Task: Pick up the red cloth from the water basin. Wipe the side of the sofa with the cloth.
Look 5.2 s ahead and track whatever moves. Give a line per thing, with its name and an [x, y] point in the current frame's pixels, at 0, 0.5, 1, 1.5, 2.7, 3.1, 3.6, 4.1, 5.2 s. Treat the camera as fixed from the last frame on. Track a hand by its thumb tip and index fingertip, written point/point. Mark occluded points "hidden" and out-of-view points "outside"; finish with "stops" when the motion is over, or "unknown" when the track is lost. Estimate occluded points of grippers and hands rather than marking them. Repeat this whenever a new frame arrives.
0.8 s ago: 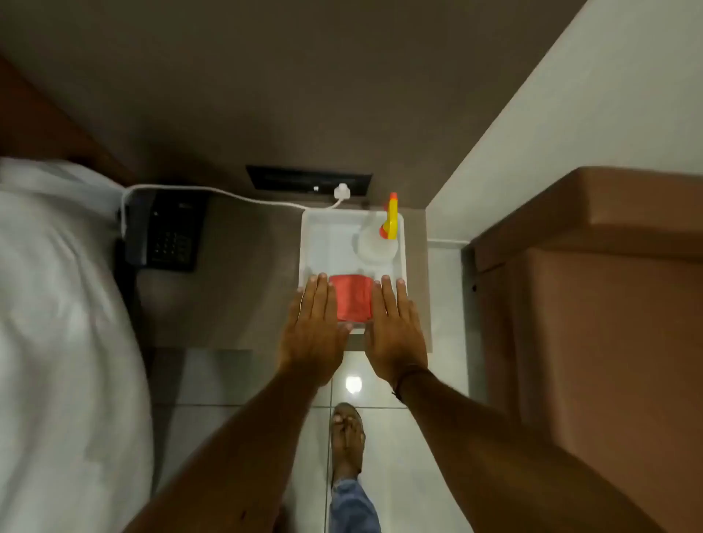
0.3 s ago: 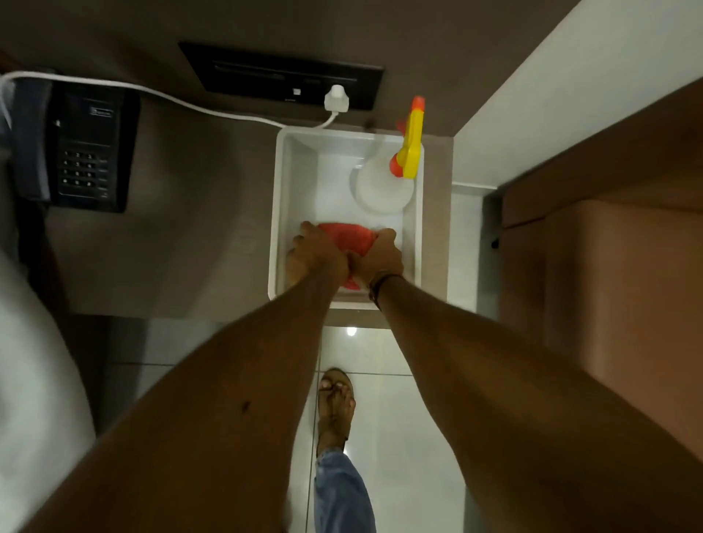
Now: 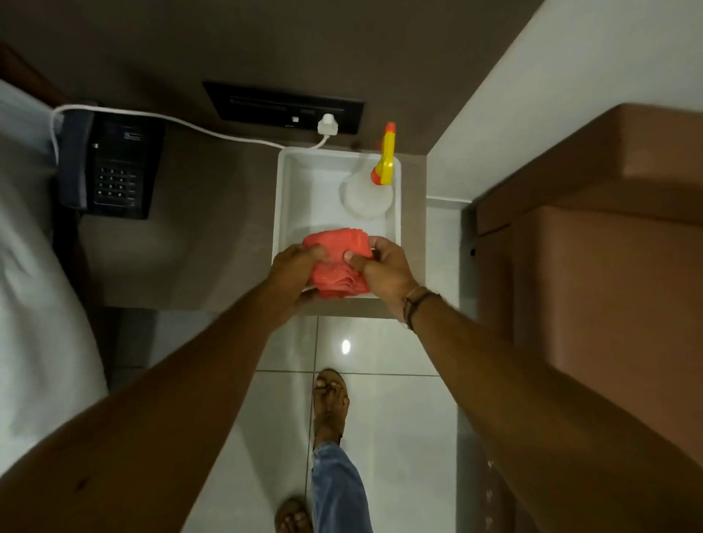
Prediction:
folded red cloth: [337, 262] [419, 486] outside [478, 480] [493, 466] [491, 492] [488, 513] outside outside
left hand: [328, 254]/[325, 248] [428, 496]/[424, 457] outside/[487, 529] [488, 477]/[487, 470] [499, 475]/[496, 455] [498, 499]/[492, 472] [495, 516]/[493, 493] outside/[491, 522] outside
right hand: [346, 255]/[353, 246] [437, 497]/[445, 463] outside outside/[572, 530] outside/[573, 529] outside/[571, 530] outside outside outside

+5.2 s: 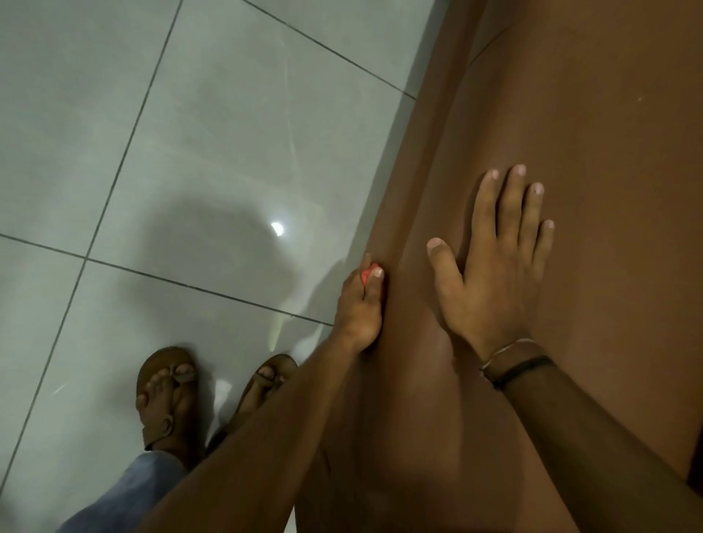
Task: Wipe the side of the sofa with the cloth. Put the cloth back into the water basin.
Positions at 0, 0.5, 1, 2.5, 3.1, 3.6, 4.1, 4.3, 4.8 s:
folded red cloth: [369, 276] [355, 296] [331, 355] [386, 207] [428, 92] [422, 76] outside hidden outside
left hand: [378, 261]/[377, 256] [359, 286]/[364, 281] [334, 339]/[332, 334] [407, 173]/[404, 202] [441, 67]/[438, 99] [426, 50]/[436, 87] outside unknown
right hand: [439, 239]/[503, 174] [425, 279]/[490, 211] [423, 288]/[490, 224] [458, 184]/[511, 127] [486, 94]/[540, 33] [491, 74]/[545, 15] outside unknown

